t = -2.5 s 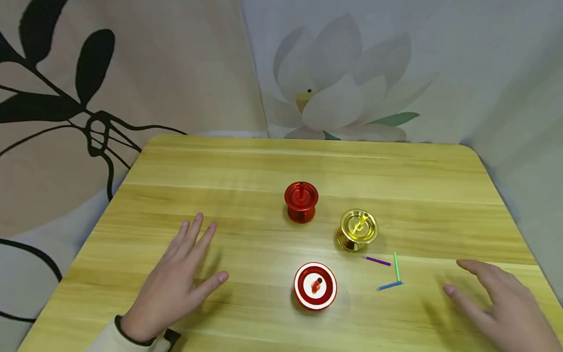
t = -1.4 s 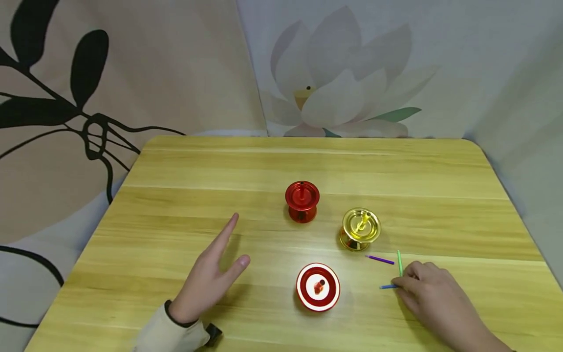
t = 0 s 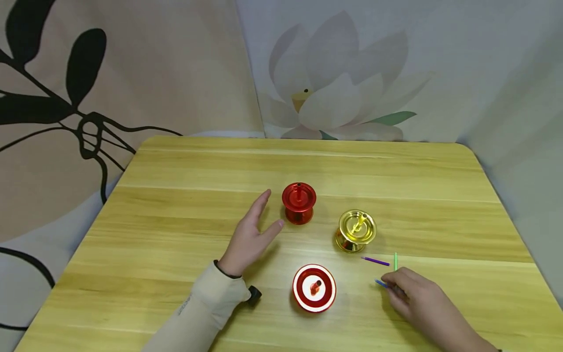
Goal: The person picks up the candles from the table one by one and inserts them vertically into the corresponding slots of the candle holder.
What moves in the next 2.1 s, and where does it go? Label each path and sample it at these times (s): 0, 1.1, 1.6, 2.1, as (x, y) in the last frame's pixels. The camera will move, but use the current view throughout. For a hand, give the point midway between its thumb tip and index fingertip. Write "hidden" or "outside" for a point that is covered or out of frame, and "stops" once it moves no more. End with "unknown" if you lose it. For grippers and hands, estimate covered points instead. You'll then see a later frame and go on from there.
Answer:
blue candle: (384, 285) (376, 242) (368, 220) (354, 206)
left hand: (271, 204) (293, 196) stops
right hand: (373, 285) (366, 248) (357, 226) (342, 214)

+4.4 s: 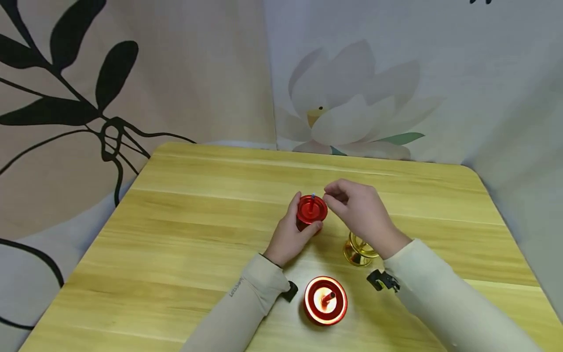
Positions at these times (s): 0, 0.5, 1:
left hand: (304, 206) (305, 211) (303, 228)
right hand: (320, 196) (359, 204) (379, 217)

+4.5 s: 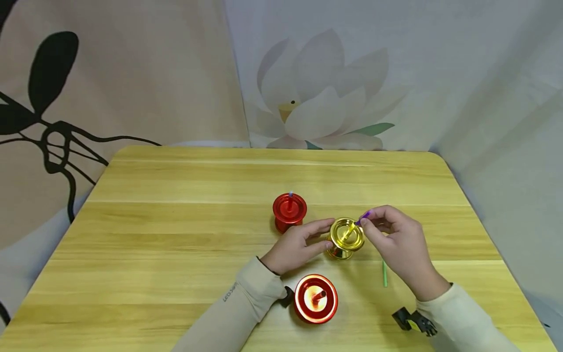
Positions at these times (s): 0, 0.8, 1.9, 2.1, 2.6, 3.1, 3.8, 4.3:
green candle: (384, 273) (384, 273) (379, 267) (372, 268) (358, 270) (346, 271) (326, 276) (322, 279)
left hand: (330, 232) (314, 239) (318, 297) (318, 298) (314, 293) (311, 289) stops
right hand: (359, 223) (366, 230) (379, 275) (369, 276) (353, 278) (342, 275) (323, 277) (318, 283)

